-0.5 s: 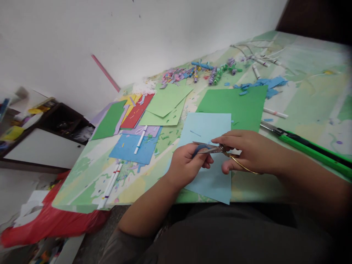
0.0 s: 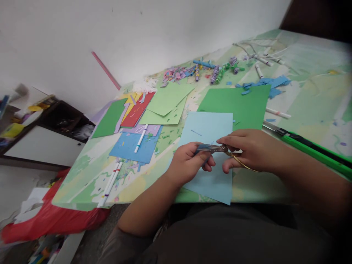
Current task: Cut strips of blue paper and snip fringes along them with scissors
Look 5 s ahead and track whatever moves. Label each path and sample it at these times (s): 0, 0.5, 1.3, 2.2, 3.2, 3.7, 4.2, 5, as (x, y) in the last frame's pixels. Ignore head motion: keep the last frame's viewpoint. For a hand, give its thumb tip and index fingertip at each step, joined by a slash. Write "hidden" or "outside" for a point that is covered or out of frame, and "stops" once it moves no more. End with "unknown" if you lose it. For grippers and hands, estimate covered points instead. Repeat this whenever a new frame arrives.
left hand: (212, 151)/(212, 157) (210, 146)/(211, 153) (208, 146)/(210, 158) (207, 145)/(211, 155) (210, 148)/(210, 158) (208, 148)/(210, 160) (208, 149)/(210, 161) (208, 154)/(212, 164)
right hand: (222, 171)/(219, 150) (221, 165)/(220, 148) (220, 167)/(221, 151) (219, 167)/(213, 144) (220, 167)/(222, 151) (219, 168)/(216, 152) (218, 169)/(216, 153) (220, 173)/(220, 156)

